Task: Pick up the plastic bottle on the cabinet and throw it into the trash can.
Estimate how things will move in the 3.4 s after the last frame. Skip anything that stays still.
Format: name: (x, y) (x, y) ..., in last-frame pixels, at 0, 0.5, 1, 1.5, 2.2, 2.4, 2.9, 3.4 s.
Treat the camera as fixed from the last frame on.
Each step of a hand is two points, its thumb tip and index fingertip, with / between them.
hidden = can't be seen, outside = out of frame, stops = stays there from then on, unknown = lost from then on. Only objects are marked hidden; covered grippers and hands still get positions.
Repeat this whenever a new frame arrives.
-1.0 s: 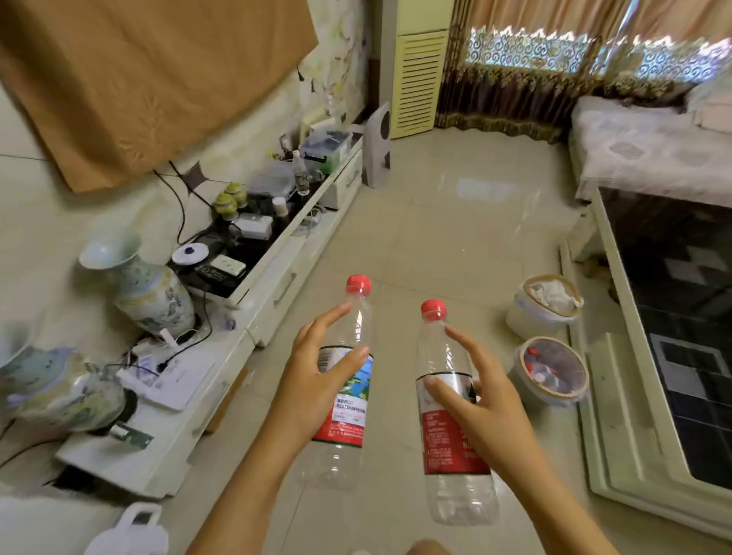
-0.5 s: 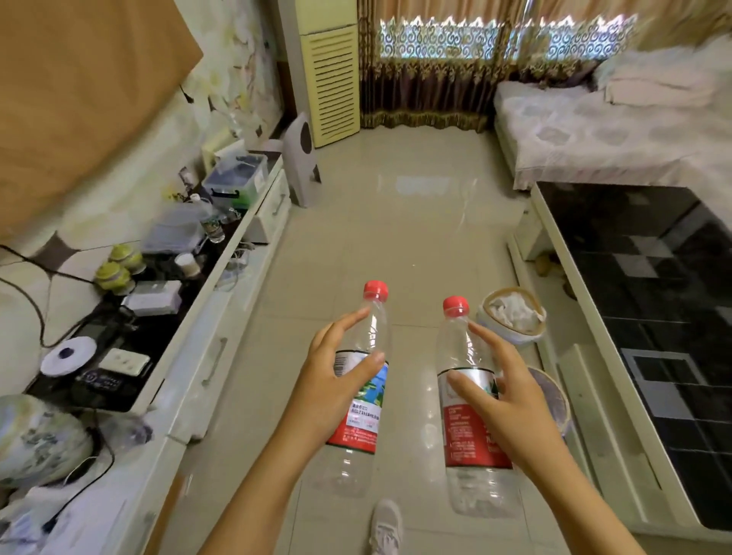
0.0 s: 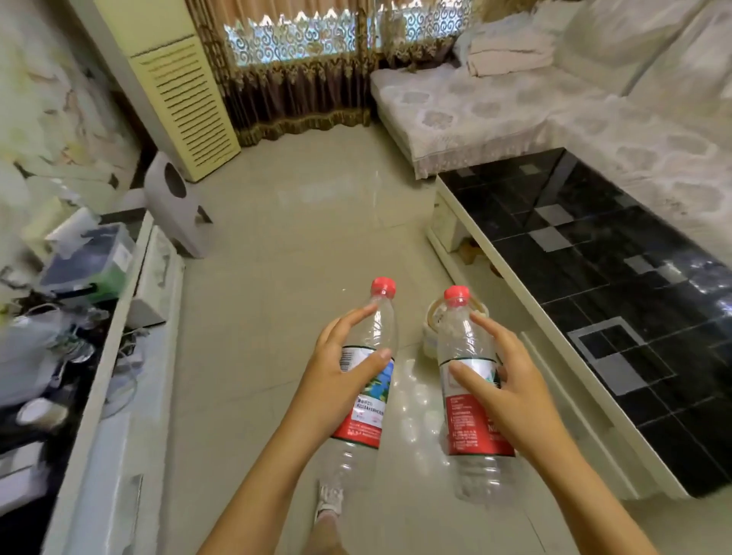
clear plastic bottle with red cap: (366, 387) (444, 248) (512, 255) (523, 294) (513, 374) (509, 383) (488, 380) (484, 398)
clear plastic bottle with red cap: (472, 398) (495, 299) (548, 289) (535, 327) (526, 407) (523, 408) (511, 398) (505, 406)
left hand: (390, 349)/(376, 303) (468, 240)/(476, 202) (536, 253)/(545, 221) (541, 296)/(554, 270) (515, 379)/(530, 360) (502, 390)/(520, 374) (490, 386)/(501, 383) (474, 412)/(490, 416)
right hand: (453, 366)/(472, 312) (490, 279)/(530, 247) (548, 273)/(591, 255) (538, 314)/(572, 312) (523, 398)/(559, 412) (519, 403)/(548, 415) (503, 407)/(515, 397) (508, 419)/(516, 402)

